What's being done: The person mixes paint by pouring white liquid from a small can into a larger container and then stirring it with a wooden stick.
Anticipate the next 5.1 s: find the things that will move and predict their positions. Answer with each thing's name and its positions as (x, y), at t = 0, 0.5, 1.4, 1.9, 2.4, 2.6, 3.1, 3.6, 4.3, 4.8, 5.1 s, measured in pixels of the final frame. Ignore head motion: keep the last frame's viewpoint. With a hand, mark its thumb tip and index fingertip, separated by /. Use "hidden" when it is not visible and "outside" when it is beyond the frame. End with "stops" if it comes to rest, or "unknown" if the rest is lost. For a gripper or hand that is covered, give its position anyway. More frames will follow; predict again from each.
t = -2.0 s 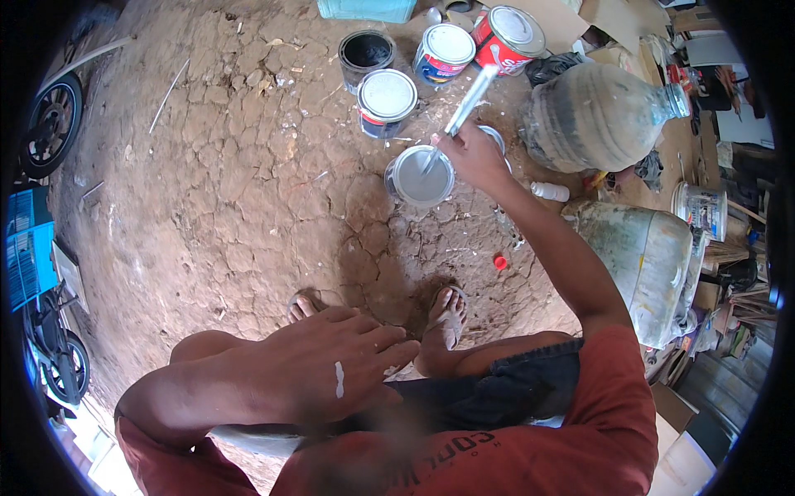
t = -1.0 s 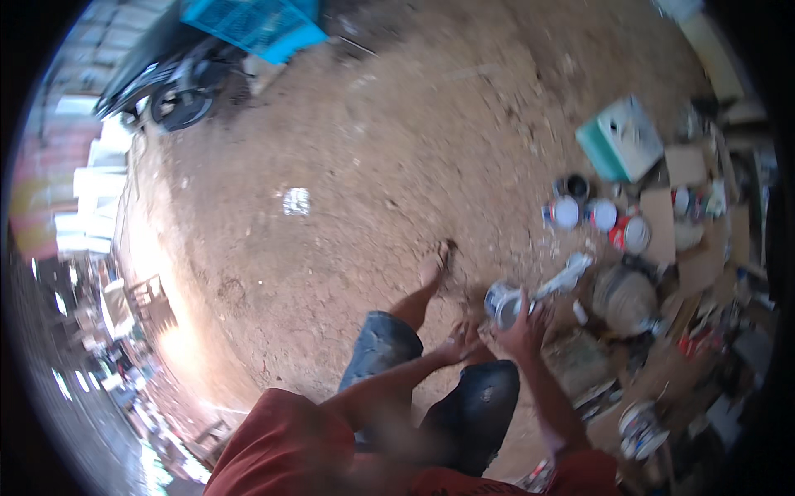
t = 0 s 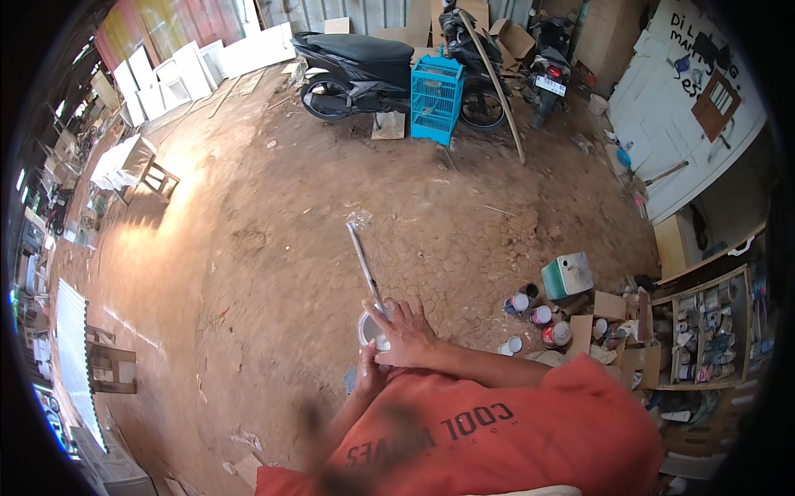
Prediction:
open blue and red can of grey paint: (376, 330) (300, 374) (233, 407) (200, 375) (177, 359) (164, 367) (133, 384) (128, 397) (115, 433) (120, 464) (123, 479)
long flat stirring stick: (366, 273) (265, 329) (194, 393) (159, 344) (140, 331) (128, 345) (105, 361) (92, 384) (96, 432) (99, 461) hidden
left hand: (371, 340)/(388, 333) (283, 388)/(295, 373) (223, 416)/(236, 402) (187, 383)/(204, 373) (164, 367)/(181, 361) (154, 372)/(170, 365) (129, 393)/(140, 393) (127, 405)/(134, 405) (111, 436)/(119, 433) (118, 470)/(125, 466) (120, 482)/(128, 482)
right hand: (377, 354)/(368, 300) (261, 353)/(278, 345) (193, 407)/(204, 398) (156, 361)/(172, 355) (136, 339)/(146, 336) (127, 355)/(137, 352) (108, 377)/(111, 373) (95, 393)/(97, 387) (97, 433)/(98, 428) (100, 463)/(100, 458) unknown

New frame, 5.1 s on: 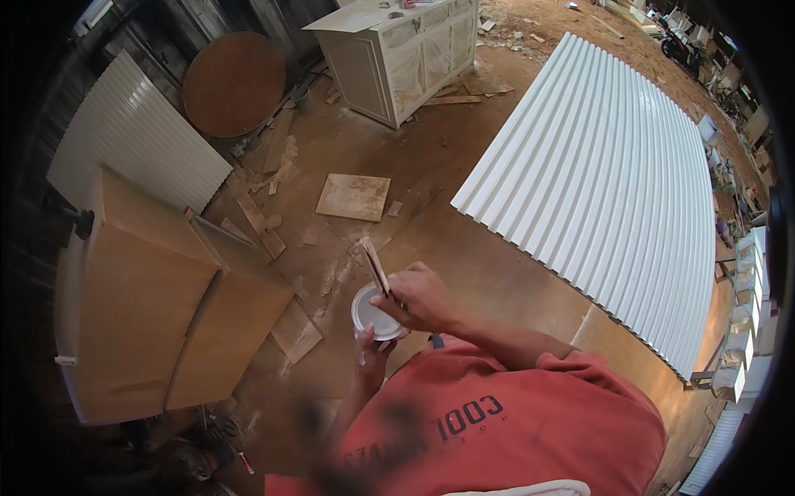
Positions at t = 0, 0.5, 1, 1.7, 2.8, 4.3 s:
open blue and red can of grey paint: (380, 312) (364, 213) (361, 148) (410, 91) (462, 32) (542, 15)
long flat stirring stick: (378, 272) (366, 153) (367, 107) (427, 51) (482, 11) (558, 4)
left hand: (370, 328)/(373, 313) (347, 219)/(360, 217) (344, 146)/(352, 153) (398, 86)/(402, 92) (453, 26)/(458, 34) (537, 8)/(541, 16)
right hand: (374, 306)/(391, 302) (352, 167)/(364, 168) (346, 115)/(355, 118) (411, 53)/(416, 59) (469, 9)/(471, 15) (552, 1)/(553, 5)

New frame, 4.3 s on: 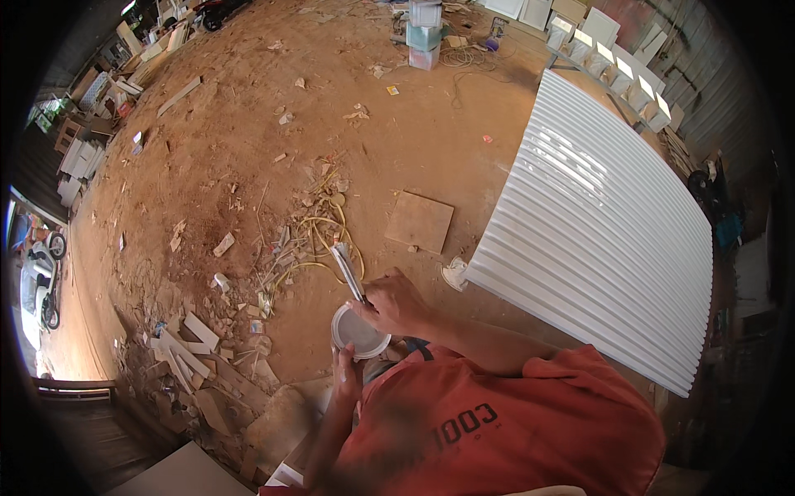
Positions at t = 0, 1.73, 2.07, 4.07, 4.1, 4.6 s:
open blue and red can of grey paint: (360, 330) (332, 201) (356, 182) (392, 3) stops
long flat stirring stick: (353, 281) (299, 144) (322, 144) outside stops
spray gun with white cloth on its cup: (456, 274) (464, 272) (462, 258) (453, 6) (454, 5) outside
left hand: (344, 345)/(352, 328) (333, 202)/(323, 198) (340, 168)/(345, 185) outside/(385, 8) outside/(385, 7) outside/(389, 3)
right hand: (349, 307)/(368, 306) (471, 282)/(486, 294) (459, 267)/(469, 273) (461, 4)/(466, 3) (461, 3)/(466, 2) outside

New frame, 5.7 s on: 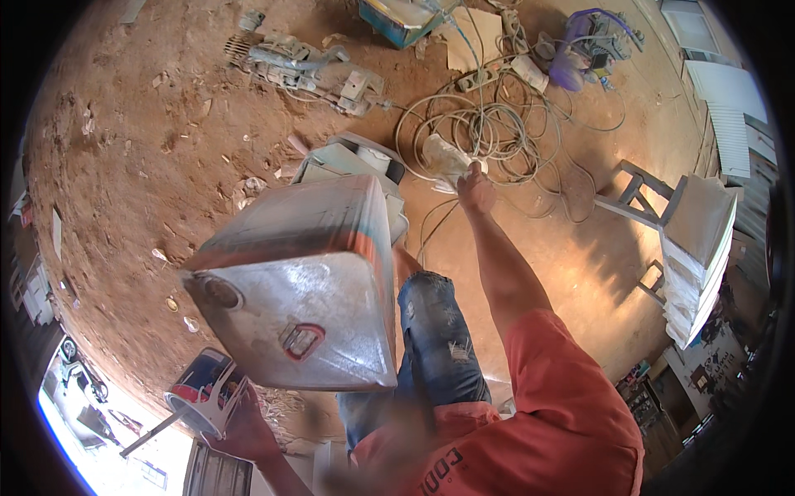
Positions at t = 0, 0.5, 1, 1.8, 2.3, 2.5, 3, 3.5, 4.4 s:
open blue and red can of grey paint: (207, 392) (211, 390) (219, 400) (260, 419) (274, 445) (275, 444) (272, 398) (276, 346) (288, 420)
long flat stirring stick: (155, 432) (156, 421) (171, 440) (238, 443) (257, 474) (255, 473) (239, 422) (208, 372) (227, 439)
spray gun with white cloth on its cup: (448, 162) (459, 159) (451, 163) (451, 163) (451, 163) (451, 163) (451, 163) (451, 163) (435, 311)
large square metal tin: (298, 288) (298, 288) (298, 288) (256, 373) (252, 373) (281, 313) (299, 269) stops
left hand: (203, 424)/(201, 384) (217, 409)/(211, 382) (212, 432)/(212, 394) (260, 441)/(257, 417) (277, 465)/(274, 444) (278, 464)/(271, 443) (269, 421)/(269, 397) (261, 382)/(262, 343) (285, 451)/(279, 412)
right hand: (459, 178)/(470, 168) (472, 181)/(485, 159) (417, 249)/(417, 203) (271, 391)/(268, 389) (263, 367)/(269, 363) (289, 312)/(293, 308) (318, 290)/(311, 274) (454, 222)/(462, 212) (500, 333)/(502, 309)

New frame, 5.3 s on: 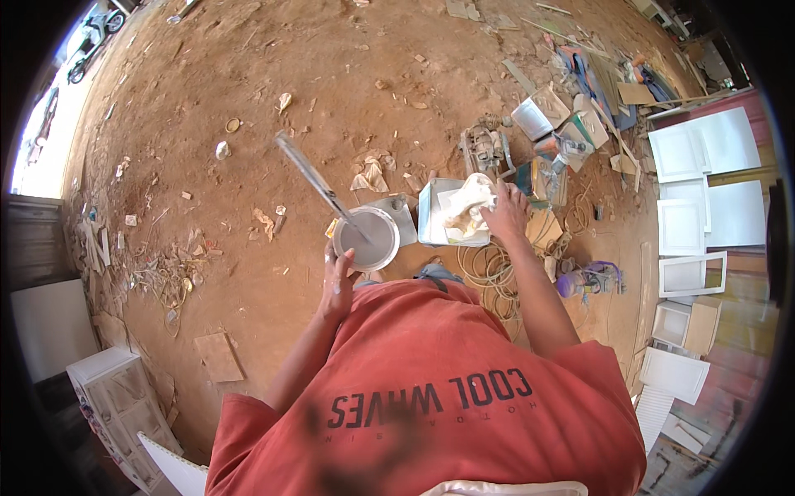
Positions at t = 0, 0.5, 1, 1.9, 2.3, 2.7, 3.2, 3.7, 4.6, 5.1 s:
open blue and red can of grey paint: (366, 238) (385, 232) (383, 226) (379, 224) (376, 225) (379, 228) (383, 233) (394, 228) (392, 242) (399, 241)
long flat stirring stick: (324, 190) (378, 176) (410, 185) (403, 207) (399, 208) (399, 206) (418, 202) (459, 213) (441, 223) (464, 215)
left hand: (346, 253)/(342, 238) (368, 237)/(372, 222) (362, 235)/(364, 218) (364, 234)/(372, 220) (361, 238)/(368, 223) (362, 241)/(370, 223) (361, 242)/(365, 220) (371, 236)/(367, 213) (372, 251)/(365, 226) (378, 249)/(370, 225)
right hand: (481, 208)/(499, 180) (373, 204)/(384, 193) (395, 206)/(405, 200) (389, 217)/(396, 208) (383, 219)/(391, 214) (380, 225)/(395, 219) (388, 219)/(410, 227) (410, 205)/(420, 219) (394, 232)/(414, 241) (407, 213)/(420, 220)

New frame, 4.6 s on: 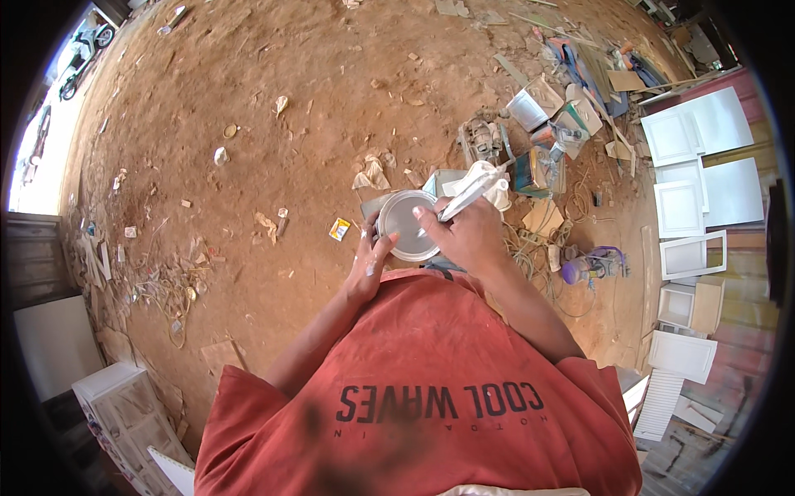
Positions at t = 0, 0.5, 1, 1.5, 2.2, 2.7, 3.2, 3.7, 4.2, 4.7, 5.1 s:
long flat stirring stick: (462, 200) (484, 190) (466, 204) (473, 194) (445, 184) (447, 169) (460, 173) (446, 195) (469, 185) (465, 196) (466, 194)
right hand: (418, 209)/(437, 219) (430, 190)/(441, 199) (423, 199)/(429, 208) (426, 199)/(437, 216) (406, 196)/(424, 204) (410, 186)/(430, 189) (417, 182)/(422, 182) (406, 202)/(418, 212) (421, 188)/(431, 200) (419, 210)/(432, 213) (428, 211)/(437, 213)

